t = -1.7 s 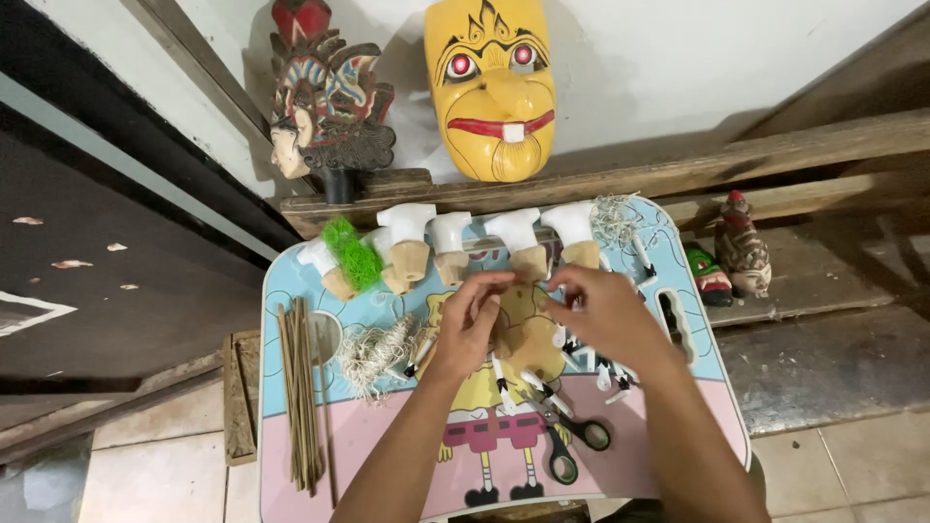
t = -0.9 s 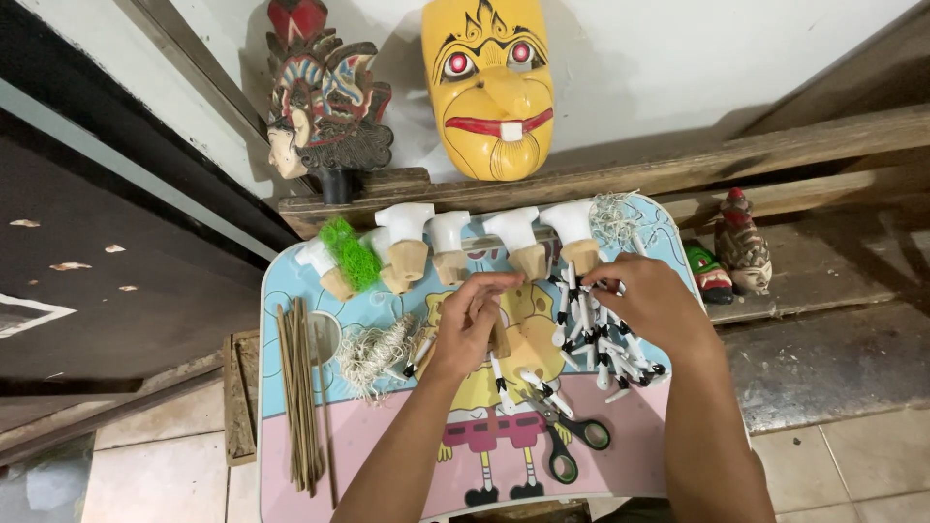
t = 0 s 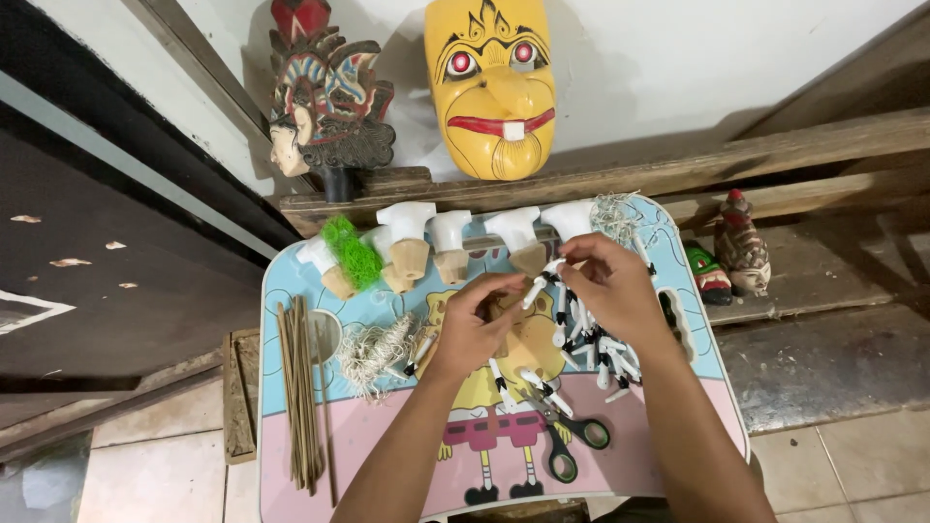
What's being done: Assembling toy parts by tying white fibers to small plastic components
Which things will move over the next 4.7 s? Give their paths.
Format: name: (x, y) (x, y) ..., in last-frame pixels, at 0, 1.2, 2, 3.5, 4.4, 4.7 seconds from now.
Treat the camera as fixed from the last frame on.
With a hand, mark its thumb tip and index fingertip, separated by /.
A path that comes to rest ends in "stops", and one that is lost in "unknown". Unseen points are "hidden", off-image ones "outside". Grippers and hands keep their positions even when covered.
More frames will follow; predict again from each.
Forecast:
small white and black jointed puppet arm: (543, 279) (528, 291) (524, 300) (531, 289) stops
left hand: (524, 303)/(525, 278) (520, 303)/(519, 291) (520, 304)/(511, 299) (436, 352)/(428, 352) (423, 361)/(426, 352) (421, 357)/(427, 353)
right hand: (563, 271)/(561, 255) (552, 284)/(542, 277) (536, 304)/(537, 292) stops

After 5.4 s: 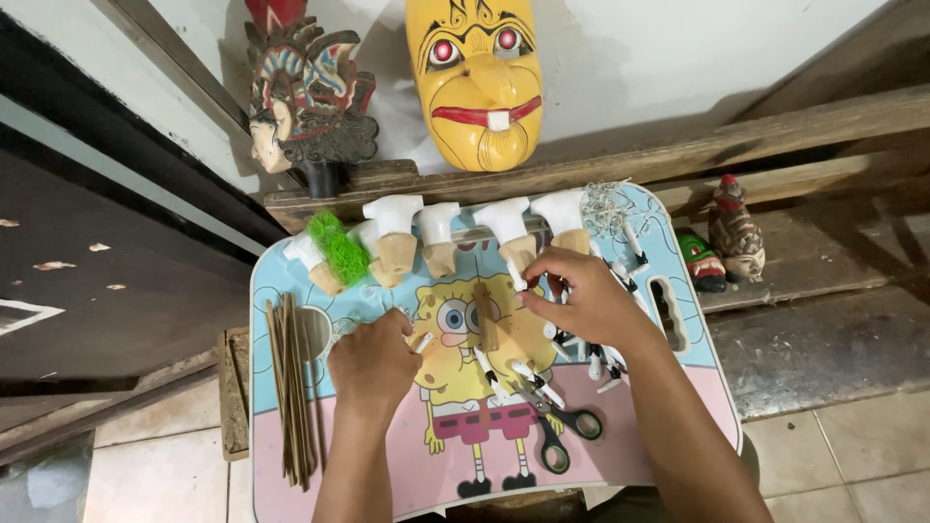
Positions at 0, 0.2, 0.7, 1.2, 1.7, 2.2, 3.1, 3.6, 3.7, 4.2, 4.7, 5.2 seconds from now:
small white and black jointed puppet arm: (519, 282) (518, 282) (518, 283) (519, 280) (521, 275) (514, 279) (497, 278) (457, 287) (462, 291) (467, 300) (463, 299) (459, 302)
short white fiber string: hidden hidden hidden (427, 324) (481, 283) (499, 279) hidden hidden hidden hidden hidden (502, 291)
left hand: (411, 357)/(407, 337) (414, 361)/(406, 340) (415, 363)/(404, 341) (428, 347)/(423, 329) (479, 291)/(479, 282) (501, 289)/(499, 279) (496, 290)/(495, 272) (451, 274)/(473, 282) (457, 278)/(479, 288) (506, 299)/(511, 291) (508, 304)/(513, 302) (489, 290)/(492, 283)
right hand: (528, 295)/(525, 286) (526, 295)/(525, 287) (527, 294)/(526, 285) (528, 292)/(524, 286) (527, 292)/(529, 281) (517, 299)/(513, 288) (505, 302)/(505, 290) (519, 278)/(505, 270) (524, 270)/(513, 263) (510, 313)/(516, 223) (508, 320)/(499, 236) (515, 298)/(504, 289)

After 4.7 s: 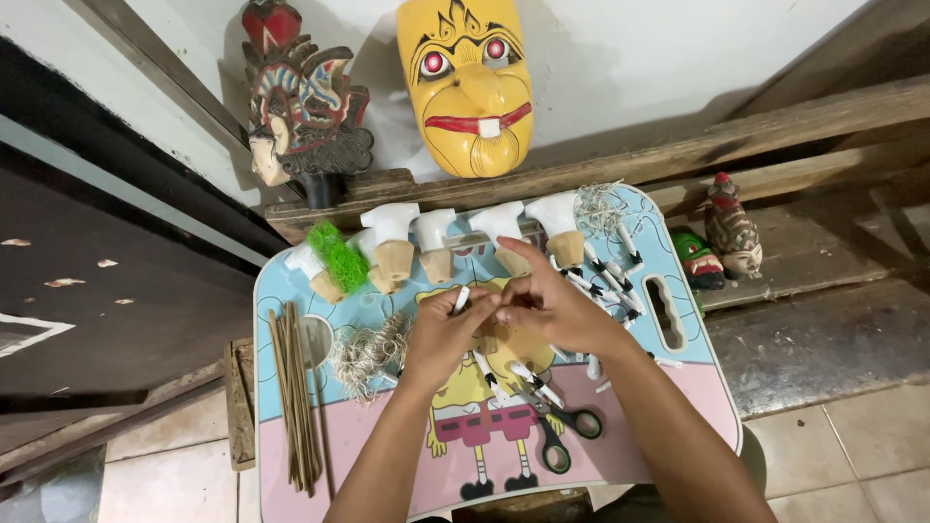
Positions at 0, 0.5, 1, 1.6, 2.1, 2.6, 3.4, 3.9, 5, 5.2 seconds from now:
small white and black jointed puppet arm: (461, 302) (457, 305) (458, 308) (451, 305) (459, 308) (450, 306) (436, 306) (471, 317) (476, 320) (479, 322)
left hand: (505, 305)/(510, 304) (486, 293)/(489, 286) (497, 301)/(488, 272) (489, 287)/(496, 280) (509, 304)/(503, 287) (487, 283)/(492, 276) (472, 283)/(478, 277) (498, 315)/(509, 306) (508, 311)/(511, 299) (512, 318)/(516, 312)
right hand: (505, 321)/(494, 240) (512, 300)/(501, 292) (523, 278)/(519, 265) (509, 300)/(501, 294) (507, 302)/(496, 298) (503, 311)/(498, 304) (499, 317)/(499, 313) (506, 315)/(485, 301) (510, 304)/(493, 294) (506, 306)/(494, 298)

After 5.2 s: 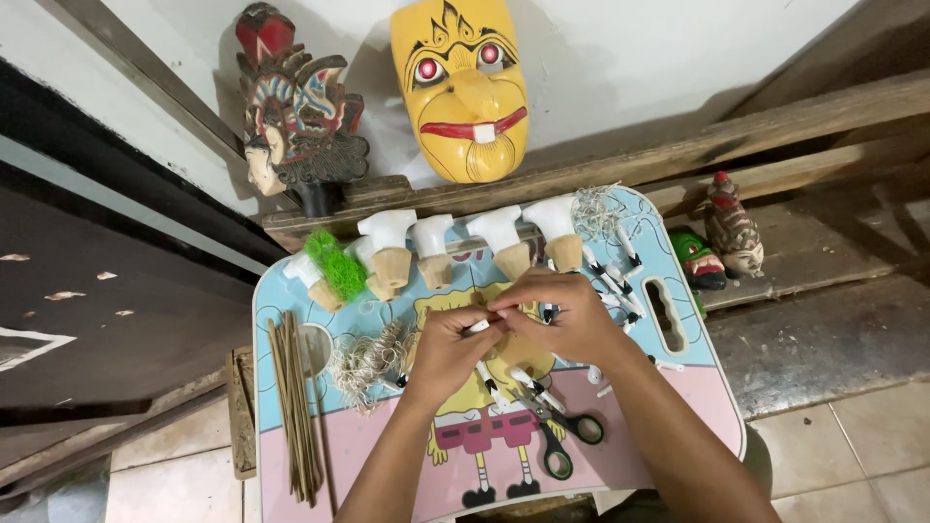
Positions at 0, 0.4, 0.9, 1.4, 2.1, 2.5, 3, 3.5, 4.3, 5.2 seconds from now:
small white and black jointed puppet arm: (477, 327) (473, 326) (473, 327) (460, 317) (457, 319) (460, 315) (474, 325) stops
short white fiber string: hidden hidden hidden (495, 296) (495, 301) (495, 301) hidden hidden (501, 323) (504, 324)
left hand: (510, 322)/(513, 316) (505, 318)/(509, 318) (505, 320)/(511, 320) (493, 301)/(497, 293) (496, 305)/(499, 293) (489, 302)/(498, 299) (512, 316)/(514, 329) (512, 320)/(519, 323) (511, 326)/(518, 331) (513, 329)/(515, 336)
right hand: (502, 311)/(490, 304) (498, 309)/(492, 300) (498, 313)/(483, 298) (507, 295)/(501, 286) (507, 301)/(502, 272) (502, 304)/(496, 293) (515, 312)/(490, 305) (515, 316)/(498, 313) (513, 319)/(503, 318) (511, 322)/(506, 322)

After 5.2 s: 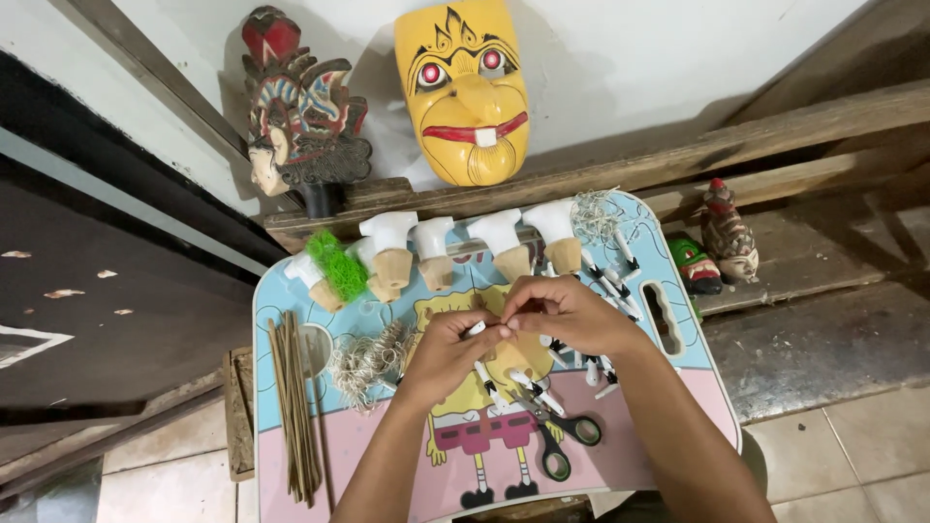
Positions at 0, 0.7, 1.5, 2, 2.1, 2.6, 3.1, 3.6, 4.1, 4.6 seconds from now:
small white and black jointed puppet arm: (475, 330) (464, 310) (458, 318) stops
short white fiber string: (503, 324) (498, 293) (495, 305) (495, 305) (495, 305) (495, 308) (497, 310) (491, 312) (487, 307) (491, 303)
left hand: (512, 329)/(514, 336) (461, 307)/(479, 292) (493, 309)/(494, 302) (488, 302)/(491, 298) (486, 302)/(493, 298) (489, 303)/(494, 299) (493, 309)/(497, 303) (484, 302)/(489, 302) stops
right hand: (511, 322)/(505, 322) (520, 292)/(514, 282) (506, 313)/(501, 286) (504, 310)/(498, 294) (504, 310)/(497, 296) (502, 313)/(497, 297) (501, 314)/(498, 295) (498, 325)/(493, 300) (503, 318)/(493, 298) (501, 305)/(495, 296)

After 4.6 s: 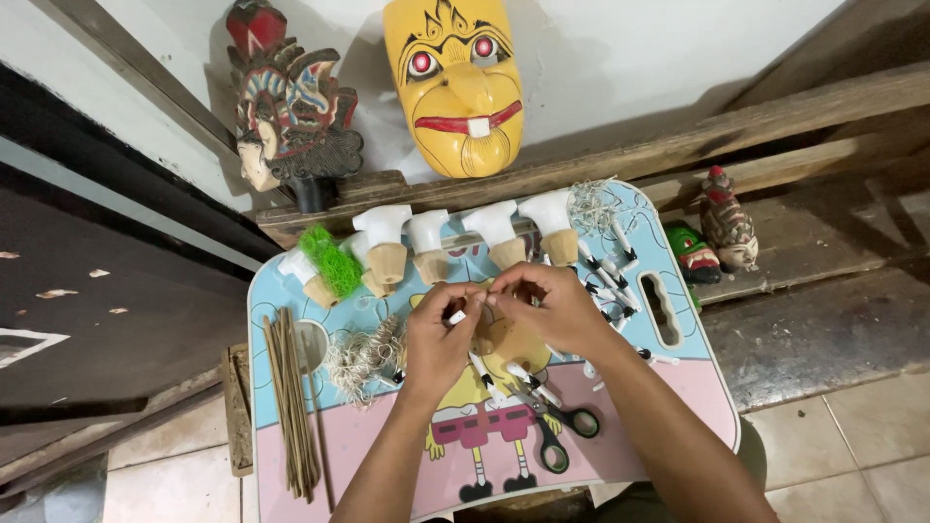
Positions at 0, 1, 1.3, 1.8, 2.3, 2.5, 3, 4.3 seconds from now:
small white and black jointed puppet arm: (455, 318) (477, 292) stops
left hand: (480, 294)/(484, 291) (483, 297)/(491, 271) (489, 304)/(486, 272) (492, 307)/(483, 279) (492, 307)/(485, 278) (492, 306)/(485, 279) (492, 307)/(487, 280) (496, 302)/(476, 290)

